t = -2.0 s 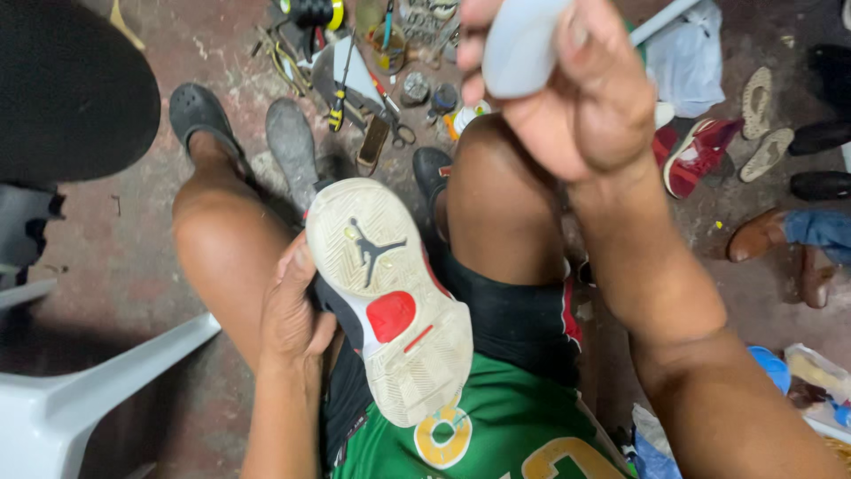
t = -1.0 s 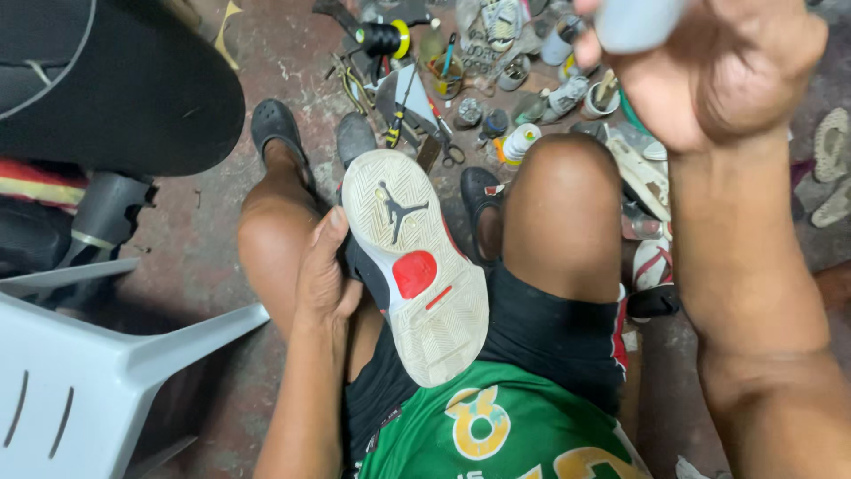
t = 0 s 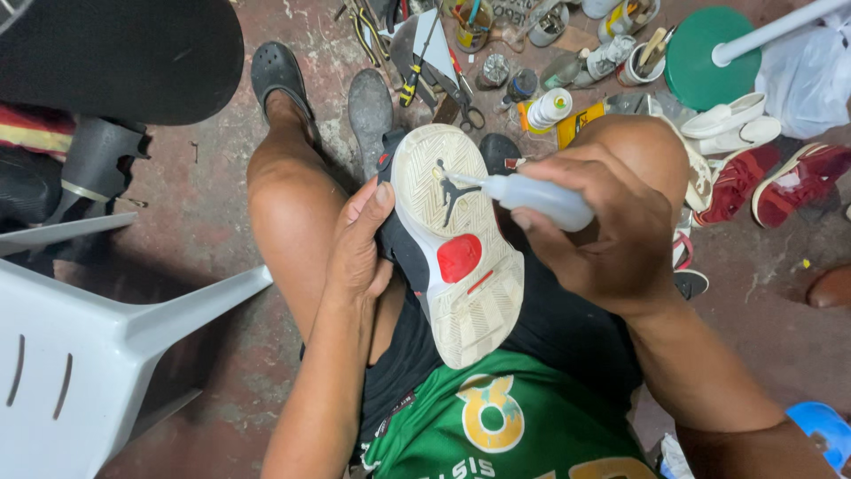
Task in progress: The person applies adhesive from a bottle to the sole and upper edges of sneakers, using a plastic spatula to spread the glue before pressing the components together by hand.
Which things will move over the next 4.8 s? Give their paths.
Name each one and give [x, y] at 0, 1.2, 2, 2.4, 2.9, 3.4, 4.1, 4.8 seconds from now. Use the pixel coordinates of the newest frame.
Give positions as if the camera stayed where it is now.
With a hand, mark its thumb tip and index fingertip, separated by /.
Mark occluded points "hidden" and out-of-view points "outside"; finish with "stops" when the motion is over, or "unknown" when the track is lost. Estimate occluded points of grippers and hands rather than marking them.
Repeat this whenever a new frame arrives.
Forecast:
black and red sneaker with cream sole: [455, 247] [451, 206] [450, 209] [448, 210] [444, 211] [443, 213] [451, 222] [455, 243]
translucent glue squeeze bottle: [543, 201] [587, 245] [583, 241] [565, 243] [561, 247] [564, 245] [582, 215] [562, 219]
left hand: [386, 189]/[411, 169] [361, 141]/[398, 105] [358, 144]/[396, 108] [356, 145]/[394, 108] [353, 146]/[390, 115] [354, 150]/[389, 119] [362, 160]/[399, 138] [374, 172]/[418, 159]
right hand: [517, 210]/[538, 170] [576, 252]/[616, 208] [564, 252]/[610, 197] [549, 255]/[588, 201] [545, 258]/[587, 202] [545, 251]/[588, 199] [558, 222]/[596, 169] [542, 229]/[576, 182]

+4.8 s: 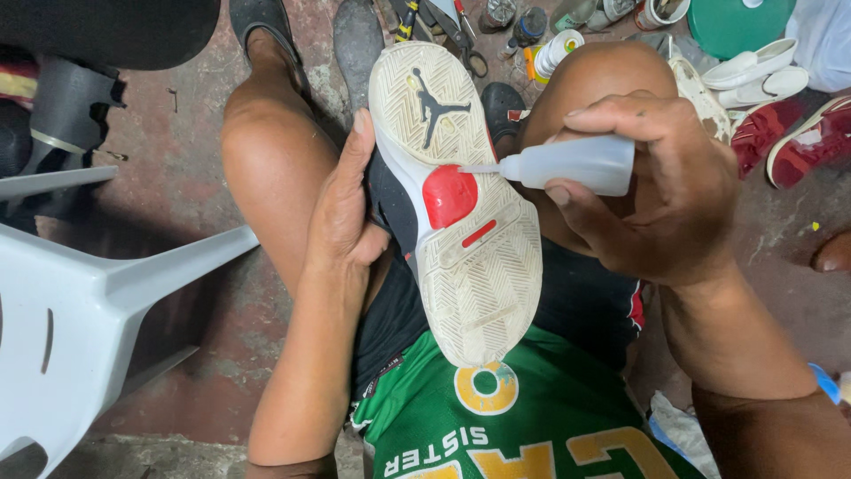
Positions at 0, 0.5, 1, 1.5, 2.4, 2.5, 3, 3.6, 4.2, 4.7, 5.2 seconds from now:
black and red sneaker with cream sole: [452, 200] [453, 201] [470, 240] [472, 234] [484, 238] [488, 237] [503, 242] [498, 249] stops
translucent glue squeeze bottle: [573, 165] [592, 152] [528, 155] [531, 154] [512, 179] [517, 180] [530, 172] [599, 193] [589, 208] [581, 208] [602, 211]
left hand: [360, 118]/[410, 105] [358, 122]/[407, 107] [382, 158]/[437, 149] [385, 169]/[437, 152] [397, 162]/[447, 156] [400, 163]/[451, 158] [421, 164]/[468, 163] [421, 164]/[469, 161] stops
right hand: [548, 178]/[591, 120] [568, 169]/[617, 126] [488, 192]/[515, 120] [496, 206]/[512, 142] [484, 186]/[504, 153] [488, 189]/[508, 156] [505, 176]/[524, 150] [572, 213]/[607, 170] [558, 226]/[596, 188] [555, 223]/[589, 187] [576, 225]/[606, 188]

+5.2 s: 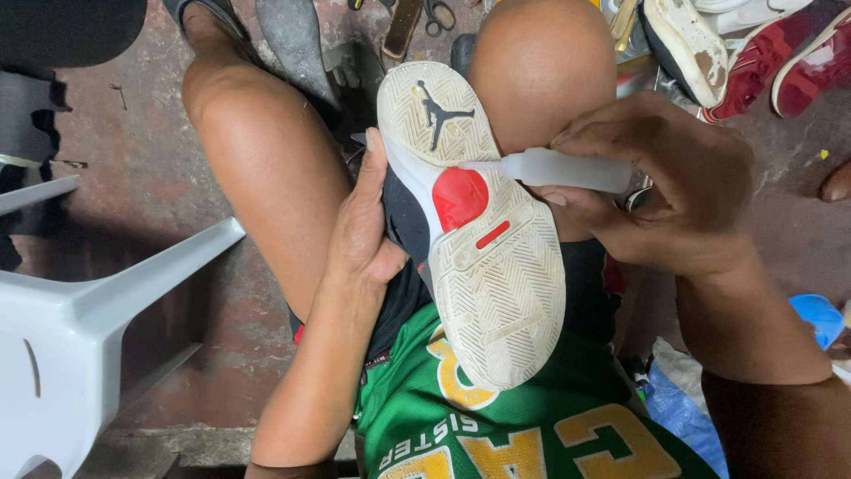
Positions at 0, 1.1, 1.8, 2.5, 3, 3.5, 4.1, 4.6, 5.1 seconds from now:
translucent glue squeeze bottle: [566, 170] [570, 182] [559, 182] [564, 182] [557, 180] [551, 180] [543, 179] [544, 178] [557, 181]
right hand: [541, 189]/[567, 144] [550, 194]/[566, 156] [540, 212]/[554, 163] [552, 191]/[562, 165] [557, 184]/[559, 166] [563, 188]/[549, 173] [566, 190]/[541, 179] [592, 187]/[544, 180] [589, 193]/[562, 178]

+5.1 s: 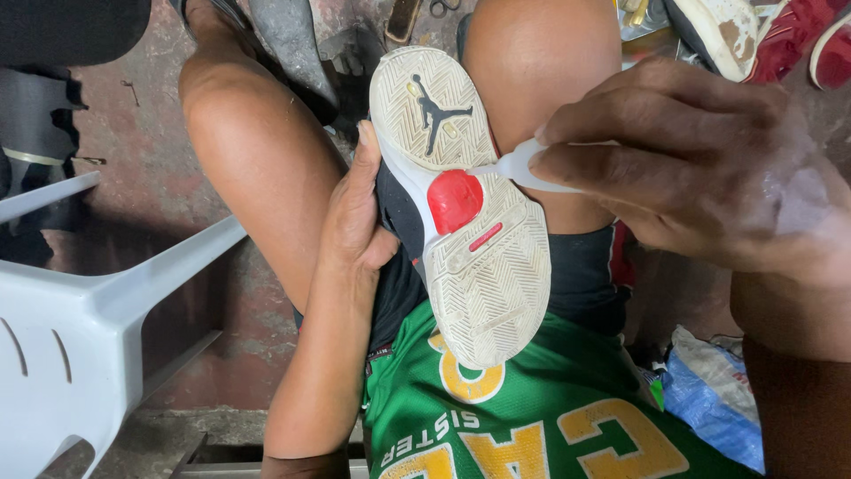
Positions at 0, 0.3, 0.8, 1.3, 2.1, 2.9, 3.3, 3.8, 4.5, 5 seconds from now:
black and red sneaker with cream sole: [459, 208] [457, 205] [446, 227] [451, 240] [325, 118] [312, 129] [308, 122] [308, 118] [327, 123] [325, 130]
translucent glue squeeze bottle: [543, 166] [660, 113] [541, 179] [551, 166] [547, 91] [492, 106] [468, 114] [463, 111] [481, 91] [512, 51]
left hand: [364, 129]/[418, 115] [359, 139]/[401, 115] [336, 178]/[379, 142] [359, 243]/[388, 175] [198, 139]/[221, 58] [192, 150]/[194, 66] [192, 150]/[198, 62] [195, 145]/[202, 68] [213, 141]/[212, 54] [201, 138]/[200, 54]
right hand: [578, 178]/[545, 163] [640, 145]/[663, 87] [496, 215]/[527, 122] [529, 202]/[538, 134] [539, 114]/[567, 52] [483, 122]/[514, 46] [453, 135]/[475, 46] [441, 135]/[464, 47] [451, 113]/[481, 22] [490, 76]/outside

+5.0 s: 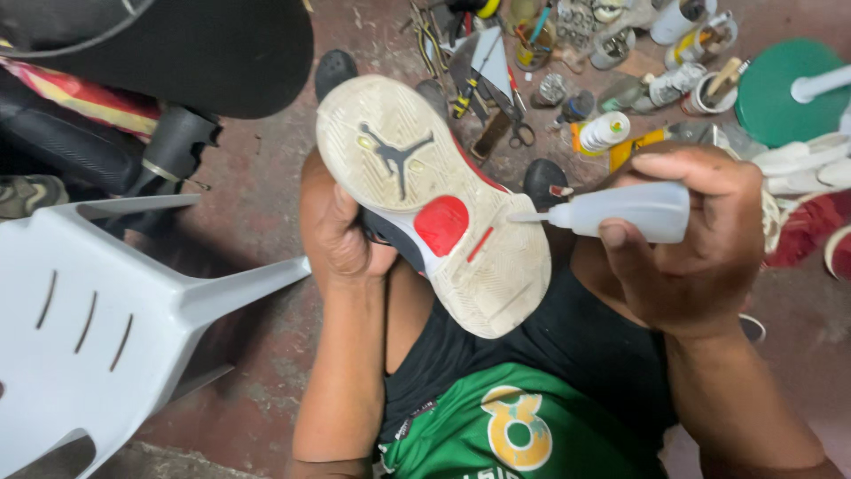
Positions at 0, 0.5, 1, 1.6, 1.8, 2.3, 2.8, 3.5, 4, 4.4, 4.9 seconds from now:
black and red sneaker with cream sole: [436, 213] [435, 207] [439, 201] [431, 204] [427, 210] [462, 200] [518, 192] [518, 187] [521, 214] [519, 243] [511, 241]
translucent glue squeeze bottle: [625, 213] [590, 234] [597, 231] [652, 198] [635, 196] [682, 209] [642, 213] [646, 195] [657, 206] [644, 238] [631, 250]
left hand: [347, 192]/[365, 132] [348, 187]/[369, 137] [352, 181]/[379, 146] [341, 186]/[366, 144] [333, 184]/[363, 140] [367, 168]/[403, 127] [429, 168]/[463, 138] [433, 161]/[479, 131] [433, 166]/[491, 140] [440, 185]/[503, 159] [437, 185]/[491, 160]
right hand: [603, 225]/[662, 170] [559, 239]/[617, 188] [557, 236]/[613, 189] [631, 218]/[682, 180] [664, 215]/[665, 189] [636, 231]/[651, 181] [571, 232]/[610, 183] [583, 211]/[609, 184] [600, 221]/[603, 196] [582, 254]/[608, 226] [558, 275]/[596, 240]

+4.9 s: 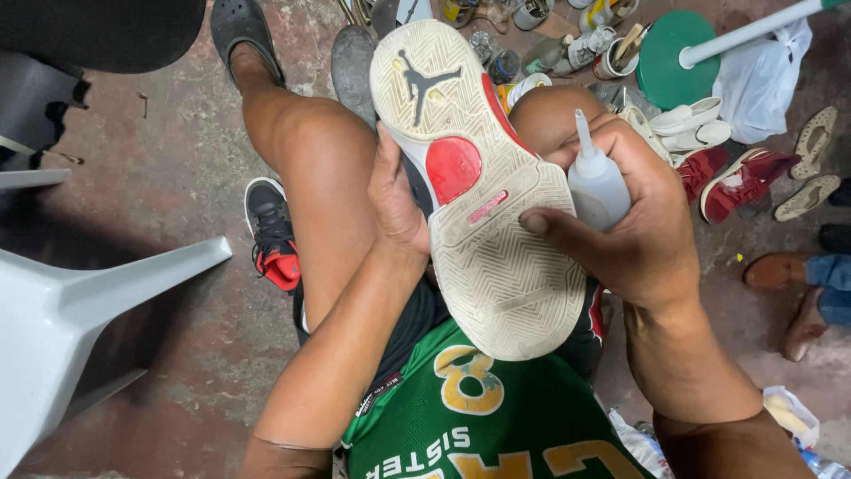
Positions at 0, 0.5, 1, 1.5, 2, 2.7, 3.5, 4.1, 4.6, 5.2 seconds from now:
black and red sneaker with cream sole: [468, 186] [470, 166] [477, 153] [487, 151] [486, 118] [500, 104] [461, 212] [463, 260] [470, 259] [470, 259]
translucent glue squeeze bottle: [597, 186] [595, 170] [597, 160] [601, 146] [649, 206] [633, 223] [651, 193] [609, 171] [588, 195] [595, 193]
left hand: [381, 126]/[439, 99] [373, 123]/[427, 86] [392, 131]/[427, 89] [405, 135]/[428, 90] [448, 98]/[443, 47] [491, 152]/[476, 78] [376, 189]/[415, 124] [380, 227]/[423, 163] [389, 229]/[434, 166] [391, 231]/[435, 168]
right hand: [523, 217]/[561, 178] [515, 223]/[551, 161] [526, 198]/[567, 147] [535, 176]/[572, 145] [587, 208]/[606, 190] [566, 231]/[595, 193] [658, 196]/[657, 164] [569, 181]/[625, 143] [554, 193]/[596, 147] [556, 201]/[598, 150]

